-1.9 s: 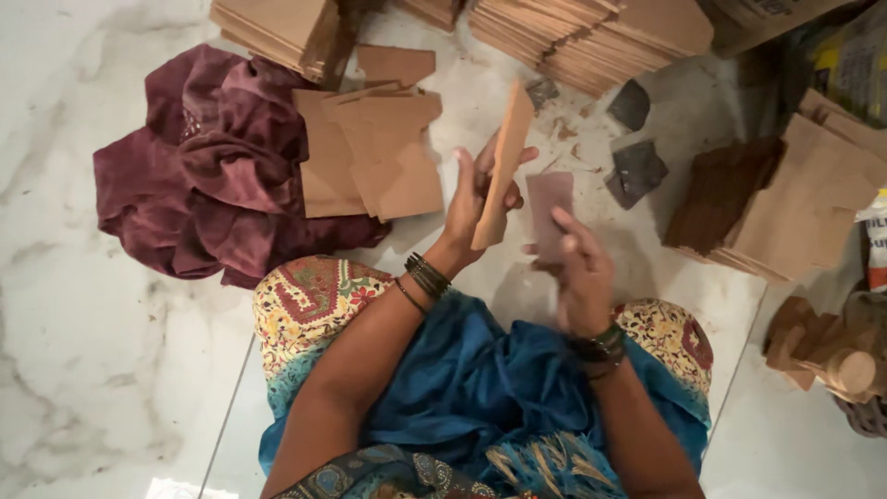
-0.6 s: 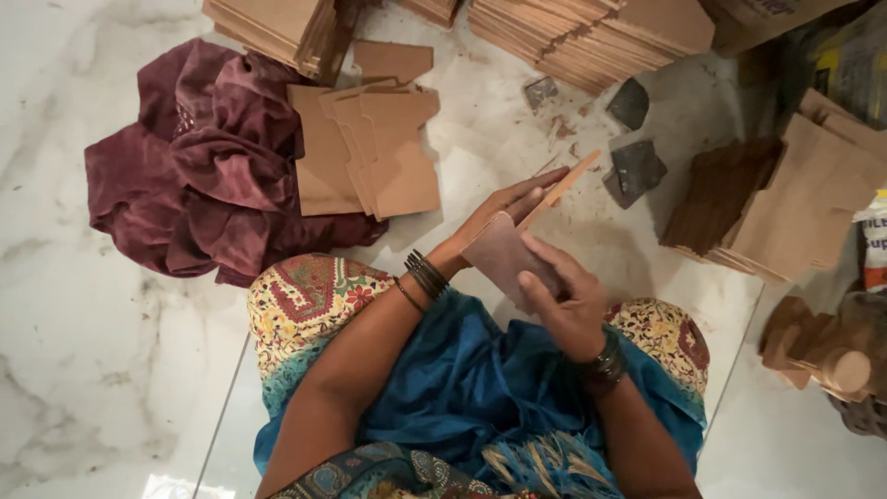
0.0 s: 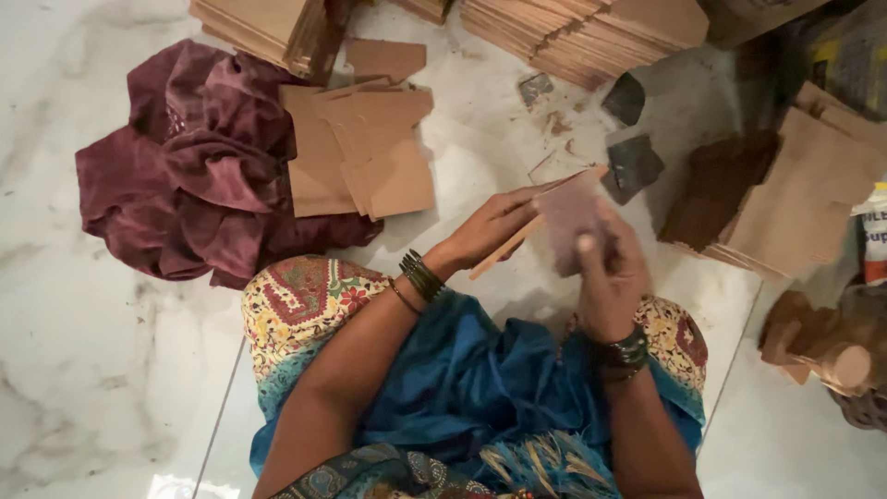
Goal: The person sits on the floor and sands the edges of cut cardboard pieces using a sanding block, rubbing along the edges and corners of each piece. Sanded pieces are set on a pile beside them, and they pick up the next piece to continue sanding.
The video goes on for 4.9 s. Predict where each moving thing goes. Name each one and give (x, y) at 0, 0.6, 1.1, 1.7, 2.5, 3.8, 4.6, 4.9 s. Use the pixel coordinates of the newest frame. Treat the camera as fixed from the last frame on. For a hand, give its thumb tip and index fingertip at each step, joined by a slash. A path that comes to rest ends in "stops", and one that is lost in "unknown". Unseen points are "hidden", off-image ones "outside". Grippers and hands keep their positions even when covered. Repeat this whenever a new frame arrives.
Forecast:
notched cardboard piece: (527, 230) (526, 234) (524, 205) (525, 200) (535, 193) (525, 193) (529, 162) (517, 180)
purplish sanding block: (571, 222) (588, 193) (599, 167) (613, 169) (621, 183) (575, 195) (518, 219) (579, 204)
left hand: (534, 208)/(558, 189) (520, 192)/(561, 221) (505, 172)/(539, 192) (519, 210)/(521, 195) (520, 217)/(528, 203) (508, 187)/(537, 167) (514, 190)/(526, 167) (504, 187)/(533, 166)
right hand: (587, 239)/(600, 205) (598, 215)/(615, 182) (605, 197)/(627, 164) (614, 200)/(636, 165) (623, 220)/(638, 188) (583, 233)/(601, 195) (538, 253)/(542, 216) (596, 229)/(601, 199)

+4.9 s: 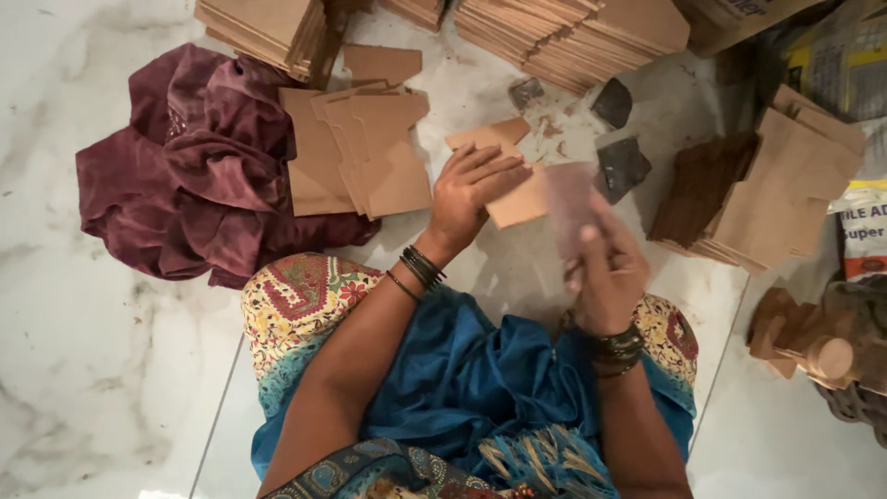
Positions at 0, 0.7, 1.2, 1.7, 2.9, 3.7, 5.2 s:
notched cardboard piece: (510, 183) (505, 153) (511, 153) (574, 190) (532, 205) (524, 180) (487, 171)
purplish sanding block: (571, 205) (513, 232) (508, 224) (540, 206) (581, 200) (603, 199) (549, 199)
left hand: (497, 189)/(525, 168) (499, 183)/(518, 160) (501, 184)/(517, 160) (502, 208)/(532, 187) (501, 203)/(538, 190) (500, 194)/(537, 179) (473, 159)/(482, 153)
right hand: (587, 229)/(592, 200) (533, 260)/(531, 230) (533, 254)/(532, 223) (556, 242)/(559, 208) (599, 231)/(603, 202) (615, 237)/(623, 204) (535, 238)/(539, 233)

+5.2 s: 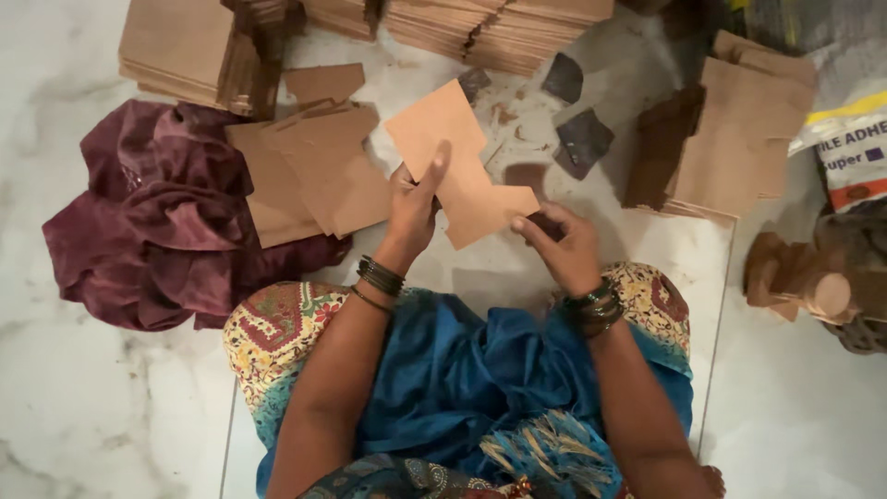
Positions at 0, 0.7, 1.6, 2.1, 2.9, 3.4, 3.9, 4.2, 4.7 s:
notched cardboard piece: (457, 166) (470, 175) (576, 212) (726, 161) (708, 129) (724, 115) (757, 115) (767, 112) (791, 116)
purplish sanding block: (527, 183) (520, 169) (469, 153) (607, 158) (614, 162) (574, 130) (537, 180) stops
left hand: (440, 158)/(449, 150) (448, 158)/(488, 156) (464, 194)/(473, 175) (596, 196)/(605, 155) (612, 161)/(617, 154) (620, 151)/(608, 93) (716, 108)/(656, 42) (719, 130)/(670, 50) (494, 179)/(473, 127)
right hand: (518, 224)/(522, 218) (536, 224)/(531, 210) (638, 197)/(618, 180) (587, 205)/(659, 142) (618, 192)/(678, 153) (685, 121)/(698, 122) (792, 169)/(734, 124) (773, 177)/(741, 144) (605, 161)/(605, 155)

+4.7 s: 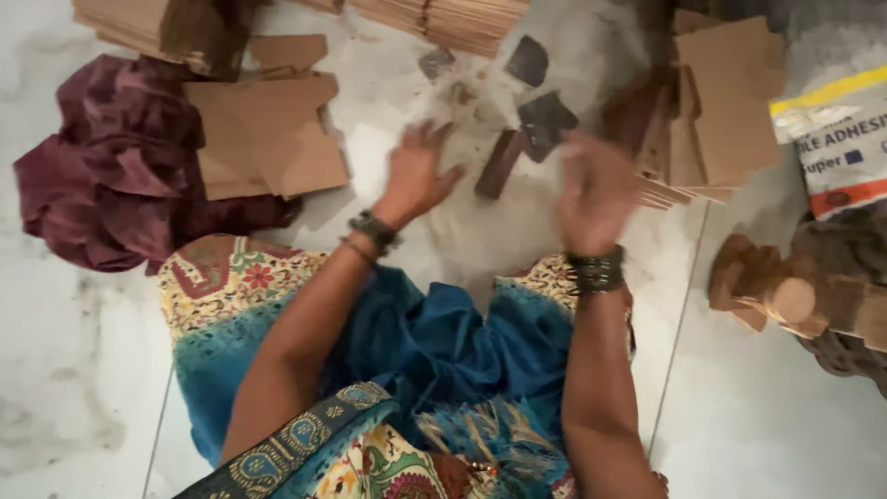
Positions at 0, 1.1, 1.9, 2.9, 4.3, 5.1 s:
purplish sanding block: (499, 164) (488, 195) (524, 160) (541, 163) (492, 155) (469, 166)
notched cardboard piece: (298, 136) (395, 102) (447, 134) (458, 158) (467, 144) (469, 144)
left hand: (472, 168)/(454, 115) (339, 110)/(392, 86) (384, 130)/(444, 121) (398, 133)/(471, 144) (409, 130)/(483, 129) (407, 136)/(489, 134)
right hand: (569, 150)/(570, 145) (487, 218)/(518, 169) (517, 184)/(542, 149) (544, 181)/(564, 148) (499, 183)/(513, 143) (481, 200)/(493, 156)

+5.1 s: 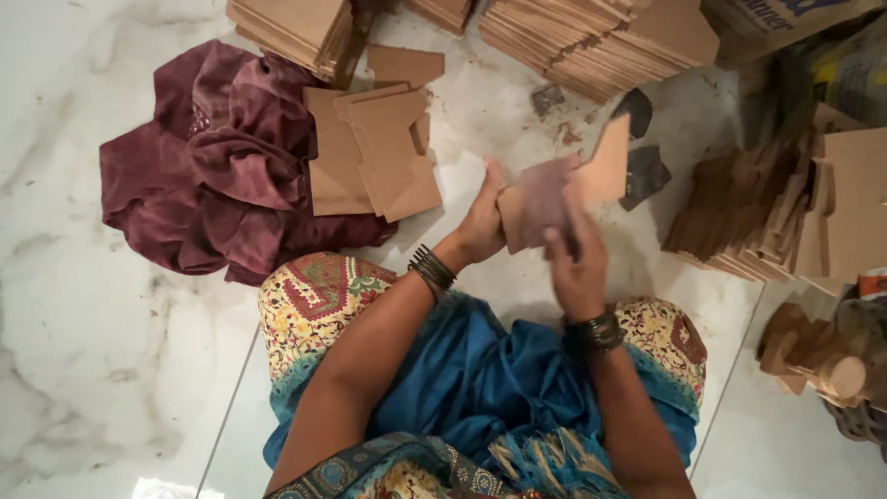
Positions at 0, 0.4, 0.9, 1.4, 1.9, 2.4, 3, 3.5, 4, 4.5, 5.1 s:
purplish sanding block: (547, 200) (516, 218) (519, 231) (530, 247) (553, 236) (553, 229) (533, 236) (517, 244) (524, 240) (519, 242) (544, 247)
notched cardboard piece: (568, 186) (556, 180) (552, 173) (537, 158) (520, 154) (538, 154) (482, 133) (462, 133) (470, 139) (466, 140) (511, 124)
left hand: (485, 158)/(563, 167) (460, 150)/(555, 157) (461, 149)/(552, 150) (488, 159)/(537, 141) (472, 153)/(516, 124) (469, 149)/(532, 127) (478, 179)/(431, 94) (488, 188)/(459, 113) (477, 166)/(480, 114) (468, 158)/(480, 113) (491, 138)/(496, 104)
right hand: (548, 232)/(567, 190) (526, 253)/(536, 208) (532, 256)/(535, 215) (516, 261)/(542, 216) (547, 247)/(567, 216) (534, 256)/(566, 210) (518, 262)/(555, 221) (507, 270)/(540, 228) (508, 268)/(548, 223) (503, 273)/(544, 227) (526, 275)/(567, 230)

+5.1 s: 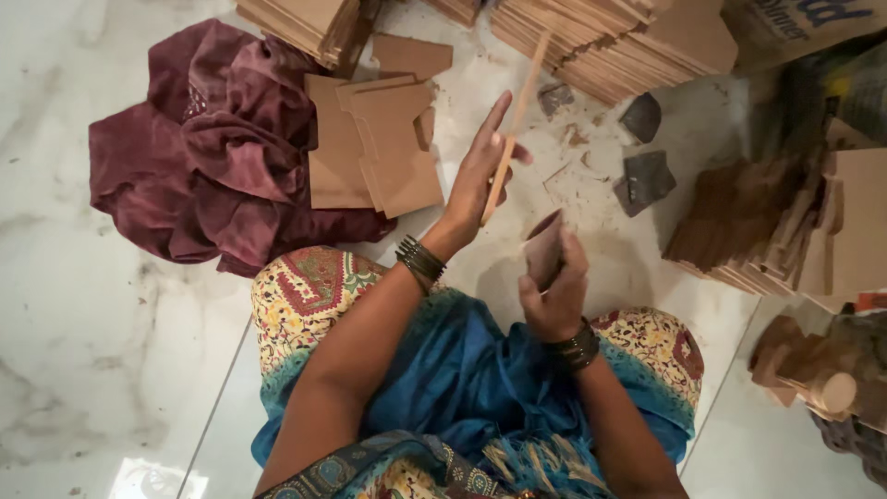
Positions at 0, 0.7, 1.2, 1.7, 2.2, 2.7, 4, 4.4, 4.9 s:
purplish sanding block: (543, 248) (589, 237) (597, 235) (601, 232) (559, 230) (538, 239) (567, 218) (600, 217) (625, 215)
notched cardboard piece: (517, 122) (541, 173) (535, 157) (516, 136) (515, 137) (504, 124) (517, 167) (493, 146) (503, 151)
left hand: (496, 135)/(502, 101) (535, 187)/(509, 131) (524, 162)/(536, 163) (515, 154)/(521, 143) (509, 155)/(517, 137) (500, 157)/(500, 131) (541, 173)/(549, 177) (500, 148)/(520, 155) (482, 135)/(515, 134)
right hand: (524, 275)/(567, 233) (565, 271)/(609, 221) (588, 260)/(611, 213) (581, 254)/(624, 216) (543, 255)/(581, 215) (528, 264)/(562, 224) (547, 244)/(595, 212) (567, 245)/(618, 213) (598, 237)/(652, 204)

